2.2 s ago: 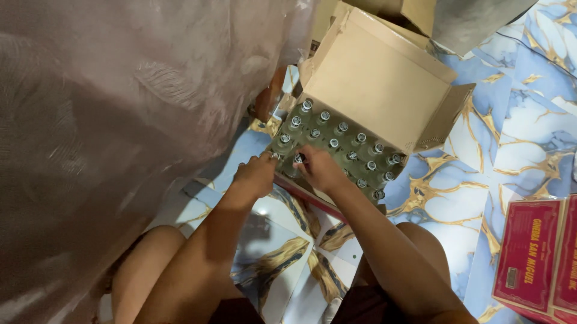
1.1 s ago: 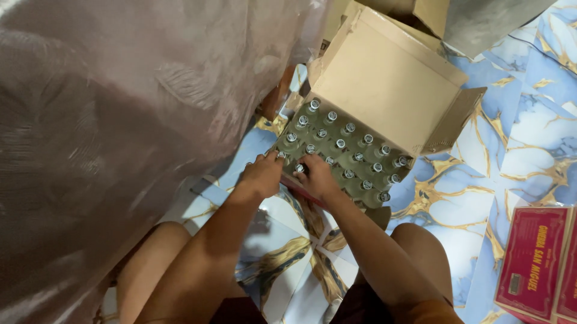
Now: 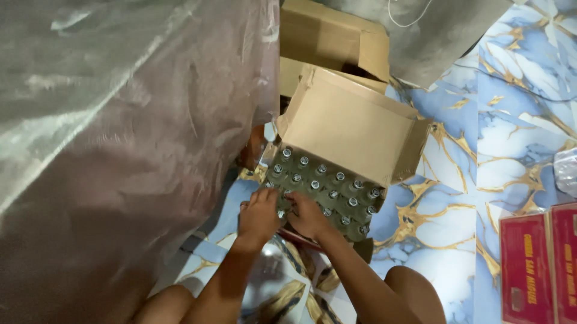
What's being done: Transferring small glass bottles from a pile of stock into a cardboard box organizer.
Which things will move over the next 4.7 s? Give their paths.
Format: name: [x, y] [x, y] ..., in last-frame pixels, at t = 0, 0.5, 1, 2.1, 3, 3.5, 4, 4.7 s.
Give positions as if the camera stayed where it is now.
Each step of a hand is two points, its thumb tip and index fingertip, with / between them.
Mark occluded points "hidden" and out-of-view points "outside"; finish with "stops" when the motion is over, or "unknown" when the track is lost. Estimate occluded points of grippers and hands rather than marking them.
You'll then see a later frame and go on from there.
left hand: [274, 209]/[277, 189] [264, 116]/[258, 98] unknown
right hand: [290, 213]/[287, 194] [269, 149]/[264, 98] unknown

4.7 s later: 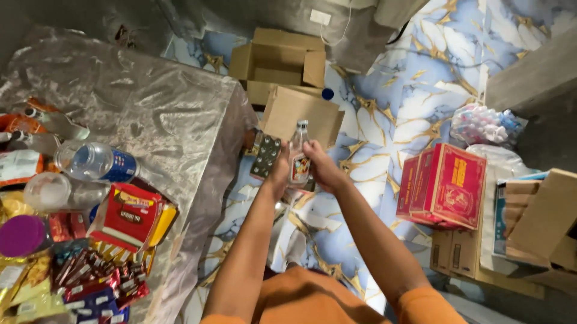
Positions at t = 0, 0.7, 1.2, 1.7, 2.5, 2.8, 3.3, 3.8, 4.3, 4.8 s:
small clear glass bottle: [299, 157] [288, 164] [284, 166] [289, 158] [272, 169] [271, 171] [270, 174] [274, 177] stops
left hand: [285, 144]/[301, 146] [282, 155]/[289, 154] [277, 161]/[287, 163] [284, 149]/[292, 151] [267, 162]/[277, 163] [265, 165]/[271, 165] [268, 168]/[272, 166] [273, 174]/[276, 173] [274, 179]/[277, 174] [264, 179]/[269, 175]
right hand: [308, 144]/[301, 147] [292, 152]/[289, 151] [291, 156]/[284, 154] [294, 153]/[289, 152] [274, 162]/[275, 156] [271, 163]/[272, 158] [272, 164]/[274, 166] [273, 172]/[277, 167] [274, 176]/[277, 171] [274, 183]/[277, 177]

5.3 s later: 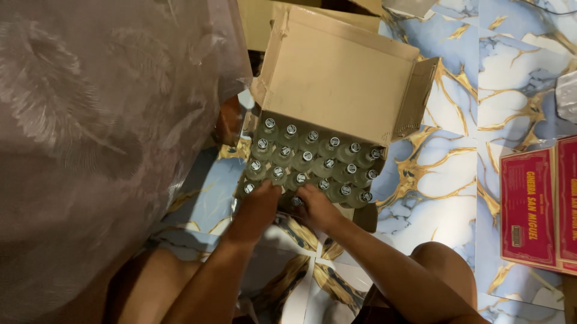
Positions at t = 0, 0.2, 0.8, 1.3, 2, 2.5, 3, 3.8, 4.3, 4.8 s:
left hand: [272, 199]/[277, 196] [272, 196]/[277, 194] [271, 195]/[275, 194] [281, 209]/[284, 189] unknown
right hand: [300, 210]/[297, 199] [297, 211]/[295, 197] [289, 215]/[291, 199] [291, 214]/[293, 210] unknown

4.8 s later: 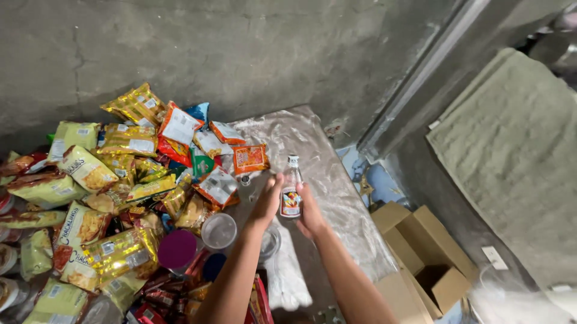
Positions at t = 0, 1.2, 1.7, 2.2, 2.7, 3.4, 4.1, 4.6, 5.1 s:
small clear glass bottle: [290, 190] [346, 286] outside outside outside outside outside outside outside
left hand: [279, 175]/[288, 175] [335, 263]/[345, 259] outside outside outside/[359, 319] outside outside outside outside
right hand: [302, 184]/[289, 185] [364, 286]/[343, 272] outside outside outside/[361, 322] outside outside outside outside

